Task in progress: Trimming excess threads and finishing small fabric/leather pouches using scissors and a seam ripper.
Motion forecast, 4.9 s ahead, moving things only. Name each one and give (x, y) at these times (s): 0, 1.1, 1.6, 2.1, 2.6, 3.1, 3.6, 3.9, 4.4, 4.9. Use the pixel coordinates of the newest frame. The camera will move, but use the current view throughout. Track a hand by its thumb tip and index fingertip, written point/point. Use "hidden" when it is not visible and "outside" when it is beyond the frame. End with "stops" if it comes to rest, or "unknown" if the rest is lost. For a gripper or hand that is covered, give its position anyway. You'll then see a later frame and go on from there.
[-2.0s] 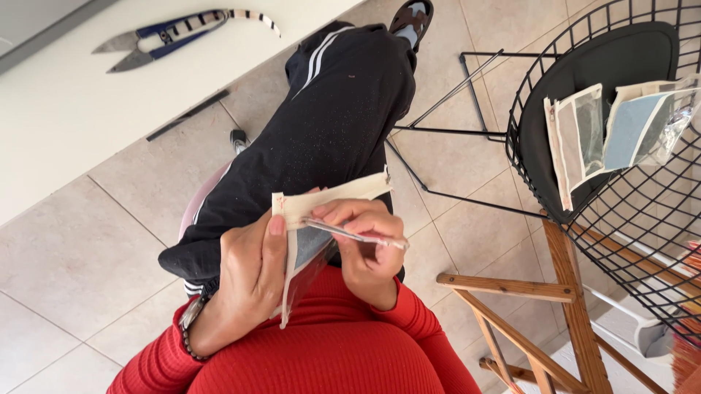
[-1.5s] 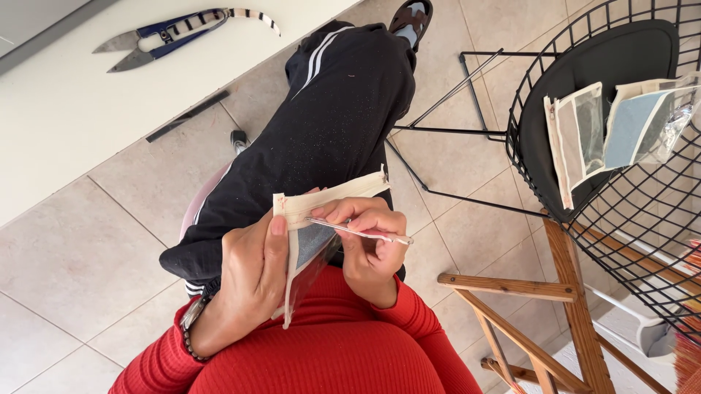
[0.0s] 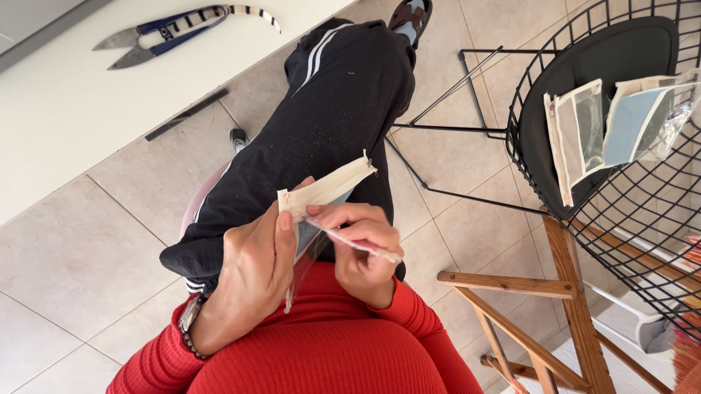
blue and clear zipper pouch with cream trim: (310, 232) (308, 232) (308, 235) (310, 232) (335, 223) (336, 195) (335, 199) (333, 202) (325, 200) (326, 197)
pink tweezers: (353, 241) (340, 240) (346, 231) (364, 223) (428, 136) (356, 52) hidden hidden hidden hidden
blue thread snips with striped cord: (164, 35) (164, 35) (164, 35) (164, 35) (164, 35) (164, 35) (164, 35) (263, 110) (336, 165) (321, 166)
left hand: (288, 219)/(306, 180) (284, 220)/(303, 180) (281, 221)/(304, 182) (284, 220)/(310, 186) (287, 184)/(288, 223) (318, 159)/(316, 138) (305, 145)/(304, 158) (281, 148)/(284, 149) (296, 159)/(307, 155) (290, 151)/(300, 149)
right hand: (329, 226)/(341, 232) (320, 229)/(332, 233) (329, 222)/(340, 226) (351, 219)/(365, 221) (409, 131)/(418, 129) (365, 52)/(367, 29) (196, 33)/(133, 16) (152, 39)/(111, 28) (320, 181)/(336, 176) (312, 177)/(331, 175)

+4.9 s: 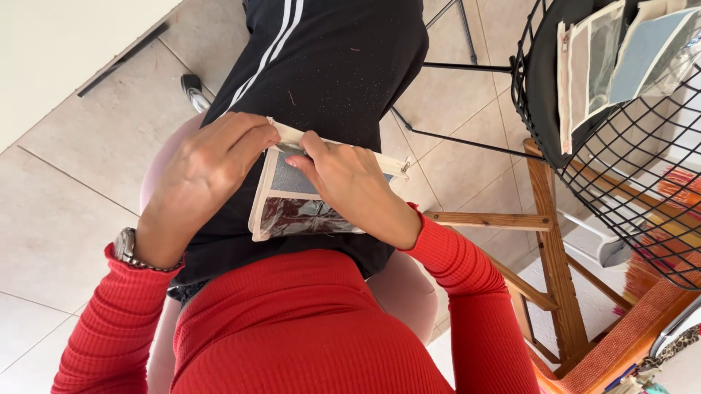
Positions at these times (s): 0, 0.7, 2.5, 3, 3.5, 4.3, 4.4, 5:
pink tweezers: hidden hidden hidden (336, 146) (319, 165) (322, 155) (334, 151) (318, 164)
blue thread snips with striped cord: (300, 151) (328, 135) (19, 21) (19, 21) hidden hidden hidden hidden
left hand: (259, 138)/(272, 136) (261, 136)/(266, 136) (281, 155)/(277, 146) (283, 152)/(275, 155) (280, 147)/(273, 158) (280, 147)/(274, 156) (281, 148)/(274, 154) (266, 138)/(270, 145)
right hand: (290, 161)/(313, 157) (311, 144)/(326, 138) unknown

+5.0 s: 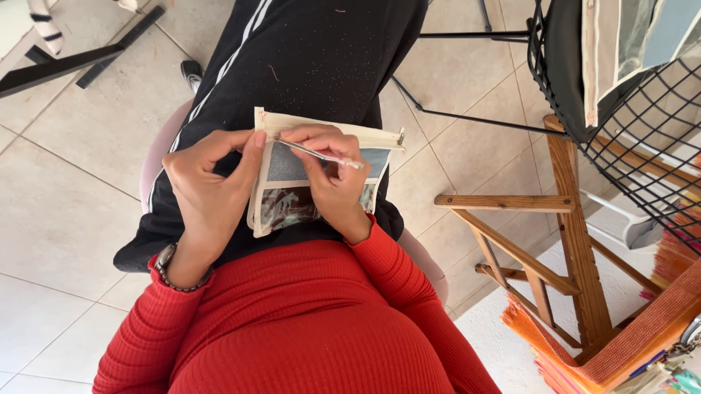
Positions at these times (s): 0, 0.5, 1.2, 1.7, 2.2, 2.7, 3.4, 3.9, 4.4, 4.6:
blue and clear zipper pouch with cream trim: (303, 177) (303, 176) (301, 176) (301, 177) (302, 178) (317, 176) (317, 173) (347, 180) (301, 165) (302, 163)
pink tweezers: (320, 154) (325, 147) (317, 150) (318, 148) (313, 122) (354, 104) (407, 143) (439, 167) (428, 135) (395, 137)
left hand: (262, 129)/(267, 137) (260, 129)/(266, 136) (259, 128)/(264, 136) (260, 129)/(264, 133) (261, 124)/(263, 111) (262, 123)/(264, 113) (269, 136)/(255, 132) (328, 195)/(313, 141) (336, 120)/(330, 111) (333, 120)/(334, 115)
right hand: (291, 144)/(307, 145) (297, 139)/(310, 141) (287, 141)/(302, 142) (289, 139)/(303, 139) (286, 118)/(298, 114) (333, 102)/(347, 98) (410, 152)/(401, 148) (409, 176)/(406, 171) (427, 135)/(387, 132) (371, 132)/(365, 120)

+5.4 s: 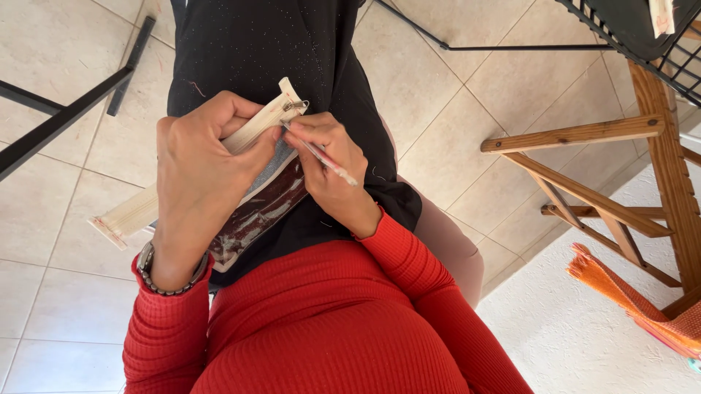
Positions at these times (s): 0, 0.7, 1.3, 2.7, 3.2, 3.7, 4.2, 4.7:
blue and clear zipper pouch with cream trim: (250, 193) (255, 190) (253, 189) (252, 190) (256, 190) (251, 190) (253, 191) (264, 191)
pink tweezers: (321, 154) (337, 142) (353, 136) (329, 133) (353, 125) (326, 133) (329, 152) (366, 109)
left hand: (273, 126)/(271, 130) (275, 125)/(268, 132) (275, 123)/(267, 133) (278, 118)/(286, 100) (278, 121)/(288, 100) (277, 122)/(285, 113) (276, 123)/(285, 117) (283, 142)/(285, 126)
right hand: (292, 134)/(294, 128) (304, 124)/(307, 120) (324, 120)/(327, 115) (298, 117)/(302, 110) (323, 103)/(324, 99) (294, 122)/(296, 111) (293, 142)/(291, 135) (332, 116)/(331, 89)

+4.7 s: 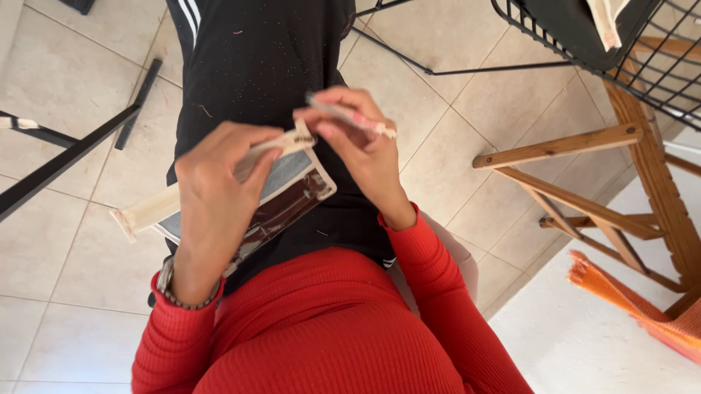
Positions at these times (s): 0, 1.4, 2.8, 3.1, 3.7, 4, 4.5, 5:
blue and clear zipper pouch with cream trim: (263, 192) (211, 206) (227, 209) (228, 200) (237, 196) stops
pink tweezers: (350, 116) (306, 146) hidden outside (318, 143) (311, 142) (328, 137) (351, 126)
left hand: (279, 148)/(280, 134) (291, 183)/(294, 194) (301, 169)/(288, 148) (293, 156)/(274, 137) (288, 142)/(275, 132) (282, 138)/(273, 129) stops
right hand: (321, 123)/(319, 100) (296, 172)/(291, 174) unknown

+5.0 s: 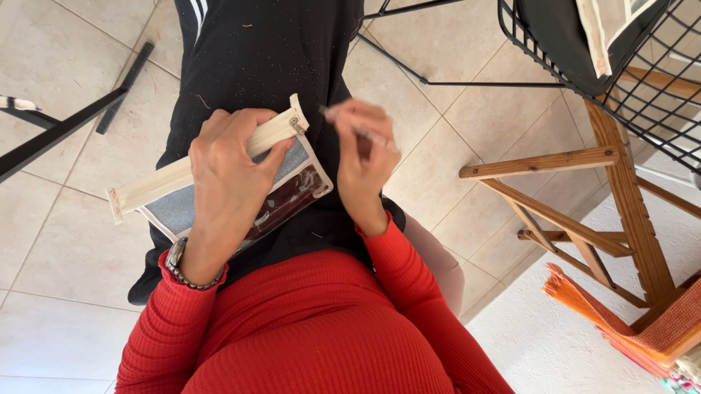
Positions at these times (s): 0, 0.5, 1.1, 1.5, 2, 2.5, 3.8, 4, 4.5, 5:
blue and clear zipper pouch with cream trim: (235, 190) (238, 188) (241, 190) (248, 186) (254, 207) (247, 205) (195, 370) outside outside outside
pink tweezers: (359, 129) (338, 154) (433, 106) (457, 91) hidden hidden hidden hidden hidden hidden
left hand: (287, 137)/(277, 123) (288, 136)/(276, 119) (289, 125)/(284, 119) (283, 114)/(284, 117) (226, 191)/(210, 171) (195, 219)/(178, 211) (132, 390)/(137, 349) outside/(128, 381) outside outside
right hand: (335, 120)/(335, 112) (313, 139)/(312, 136) (408, 98)/(410, 90) (396, 86)/(379, 84) outside (164, 165)/(136, 159) (206, 382)/(220, 379) outside outside outside

